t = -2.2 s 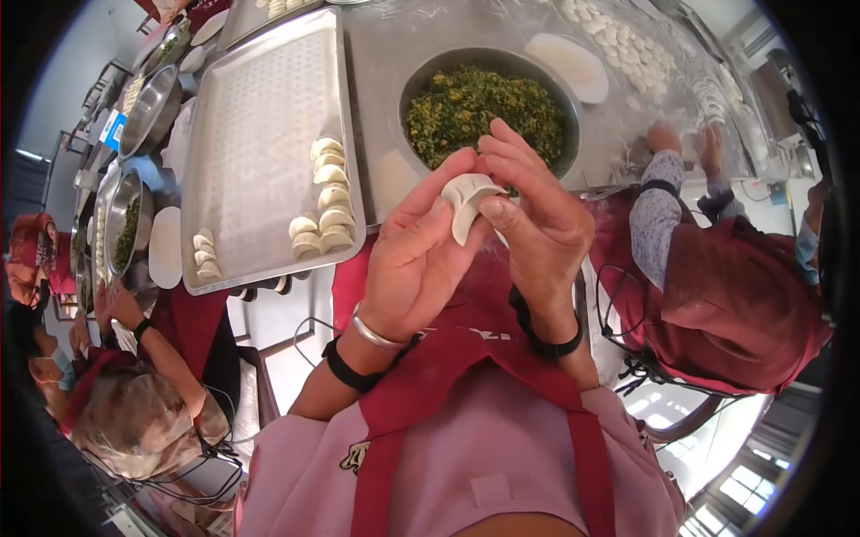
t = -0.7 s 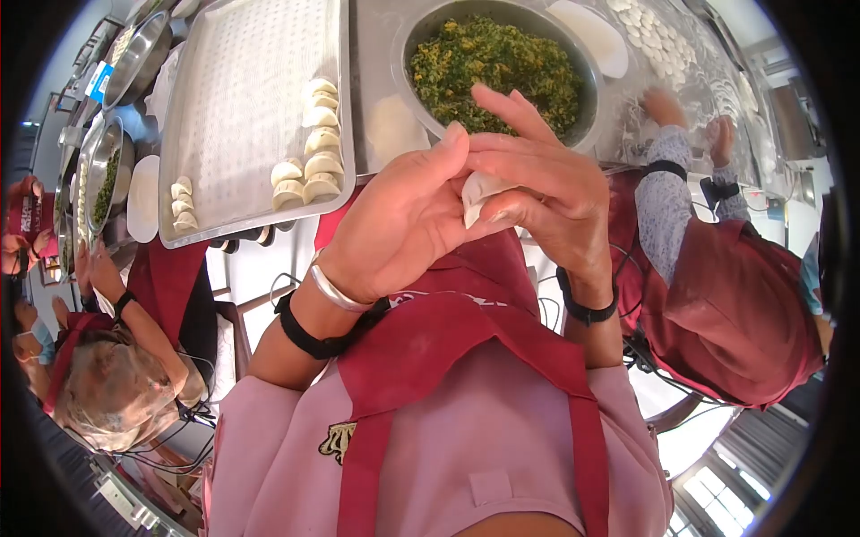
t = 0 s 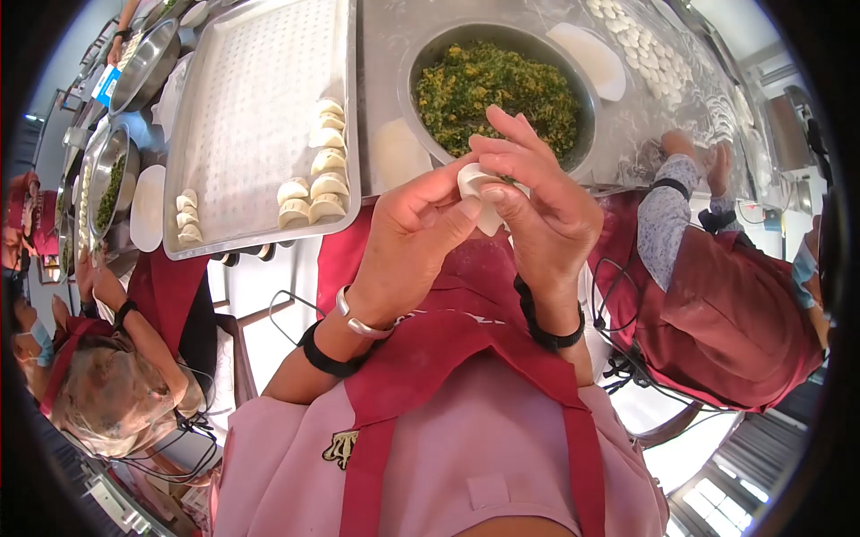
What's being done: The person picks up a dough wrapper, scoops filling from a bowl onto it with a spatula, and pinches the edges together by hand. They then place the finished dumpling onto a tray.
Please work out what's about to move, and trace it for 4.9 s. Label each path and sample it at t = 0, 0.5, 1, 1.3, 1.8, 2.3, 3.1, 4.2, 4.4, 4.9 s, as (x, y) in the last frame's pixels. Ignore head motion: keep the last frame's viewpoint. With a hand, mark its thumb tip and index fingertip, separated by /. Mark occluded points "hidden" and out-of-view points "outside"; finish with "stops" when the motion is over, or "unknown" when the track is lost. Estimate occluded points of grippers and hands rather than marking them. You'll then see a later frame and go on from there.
white crescent dumpling: (481, 193) (475, 209) (479, 224) (480, 203) (476, 189) (484, 194) (488, 188) (489, 211) (486, 197) (432, 190)
left hand: (475, 201)/(486, 156) (479, 204)/(499, 187) (486, 215)/(502, 196) (487, 211)/(491, 175) (462, 192)/(491, 157) (438, 167)/(490, 163) (448, 167)/(493, 150) (464, 182)/(509, 163) (447, 173)/(499, 163) (410, 180)/(445, 155)
right hand: (481, 182)/(486, 164) (470, 192)/(471, 178) (464, 213)/(472, 191) (466, 200)/(473, 178) (467, 192)/(469, 161) (472, 199)/(459, 162) (477, 203)/(492, 148) (480, 203)/(486, 192) (474, 204)/(481, 170) (443, 207)/(460, 142)

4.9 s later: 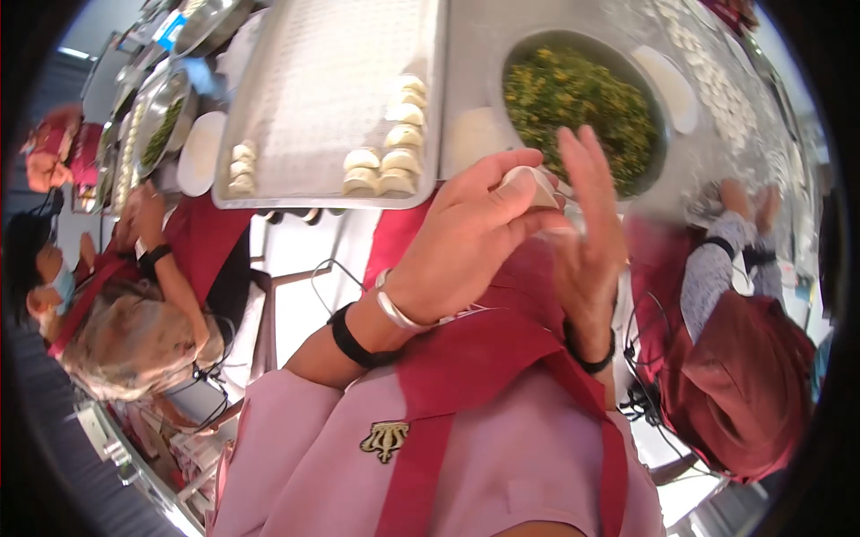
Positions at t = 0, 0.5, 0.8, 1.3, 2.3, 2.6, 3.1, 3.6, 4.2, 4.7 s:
white crescent dumpling: (532, 189) (359, 130) (369, 133) stops
white dough wrapper: hidden hidden hidden hidden hidden hidden (502, 165) (509, 188) (496, 160) (513, 130)
flat metal spatula: hidden (582, 196) (582, 196) (582, 196) (582, 196) (582, 197) (596, 168) (608, 142) (591, 134) (592, 124)
left hand: (514, 174)/(545, 156) (358, 131)/(367, 116) (370, 135)/(377, 122) (363, 134)/(379, 117) (497, 176)/(484, 133) (486, 159)/(483, 132) (495, 166)/(503, 153) (498, 177)/(506, 161) (478, 144)/(501, 133) (499, 115)/(516, 104)
right hand: (542, 209)/(564, 147) (606, 209)/(604, 190) (611, 210)/(607, 190) (624, 216)/(620, 193) (592, 237)/(617, 191) (588, 217)/(592, 192) (599, 189)/(599, 177) (636, 139)/(631, 137) (624, 131)/(619, 128) (645, 131)/(637, 129)

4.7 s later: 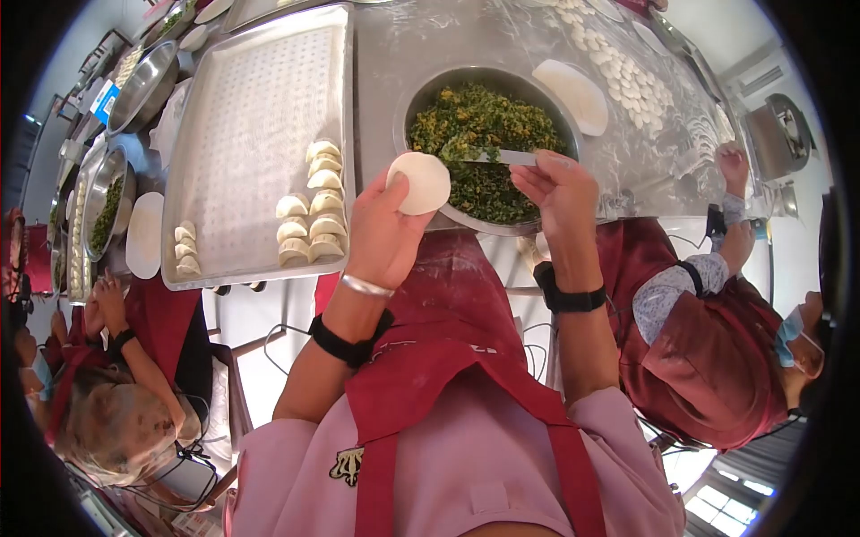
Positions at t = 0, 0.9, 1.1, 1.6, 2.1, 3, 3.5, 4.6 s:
white dough wrapper: (418, 184) (411, 171) (398, 172) (401, 171) (435, 162) (444, 175) (459, 191) (456, 203)
flat metal spatula: (494, 157) (504, 168) (497, 162) (492, 153) (468, 179) (552, 174) (511, 189) (507, 198)
left hand: (403, 173)/(419, 158) (380, 151)/(411, 143) (368, 153)/(398, 145) (372, 151)/(402, 144) (409, 131)/(438, 130) (409, 147)/(444, 142) (426, 160)/(465, 160) (422, 167)/(466, 171)
right hand: (545, 153)/(538, 152) (535, 158)/(530, 157) (518, 152)/(513, 153) (541, 151)/(535, 149) (495, 207)/(491, 194) (593, 178)/(585, 171) (556, 179)/(547, 173) (551, 186)/(541, 179)

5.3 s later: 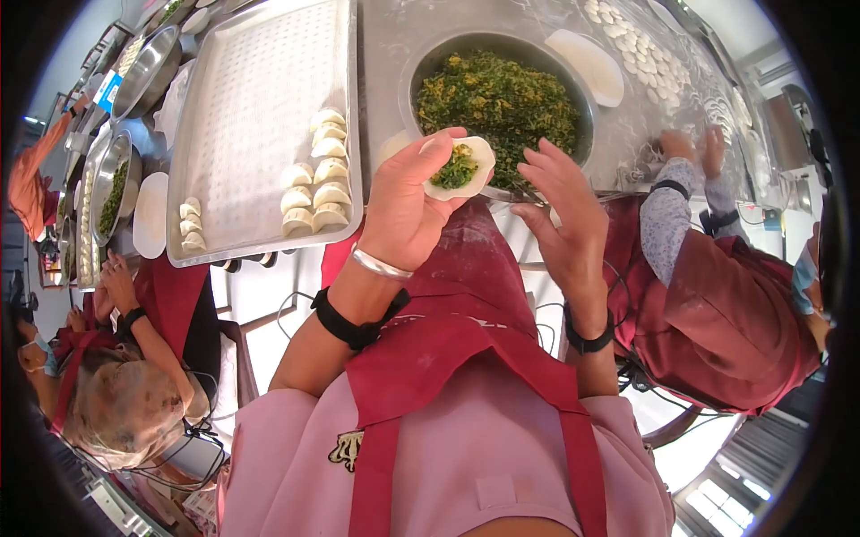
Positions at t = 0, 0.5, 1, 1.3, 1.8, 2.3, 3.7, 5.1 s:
white dough wrapper: (460, 168) (467, 179) (468, 168) (457, 168) (451, 158) (451, 129) (459, 164) (476, 184)
left hand: (439, 138)/(461, 132) (457, 157)/(480, 146) (485, 171)/(494, 144) (481, 182)/(483, 133) (463, 163)/(461, 125) (434, 134)/(436, 101) (451, 169)/(460, 134) (480, 196)/(479, 143)
right hand: (516, 208)/(523, 174) (479, 197)/(486, 185) (489, 163)/(495, 149) (478, 157)/(482, 143) (478, 145)/(472, 122) (472, 144)/(483, 116) (469, 165)/(470, 133) (488, 181)/(492, 162)

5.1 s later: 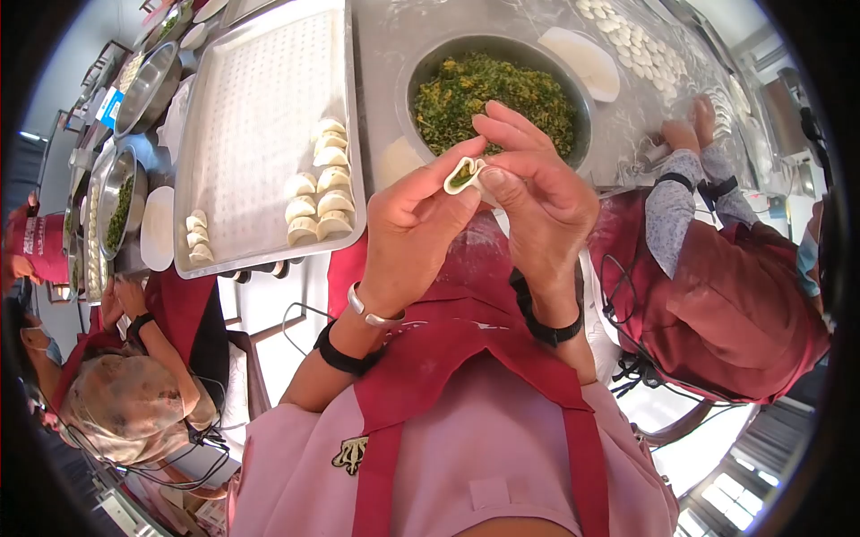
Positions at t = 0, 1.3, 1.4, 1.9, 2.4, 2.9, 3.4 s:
white dough wrapper: (470, 180) (474, 201) (480, 206) (466, 189) (453, 182) (467, 185) (475, 185)
left hand: (474, 191)/(471, 139) (468, 208)/(464, 139) (469, 216)/(470, 141) (467, 201)/(468, 148) (470, 194)/(459, 143) (447, 181)/(467, 140) (456, 185)/(477, 135)
right hand: (482, 175)/(484, 156) (462, 197)/(459, 173) (458, 206)/(448, 171) (446, 191)/(449, 167) (458, 180)/(449, 144) (465, 180)/(463, 127) (486, 176)/(491, 154)

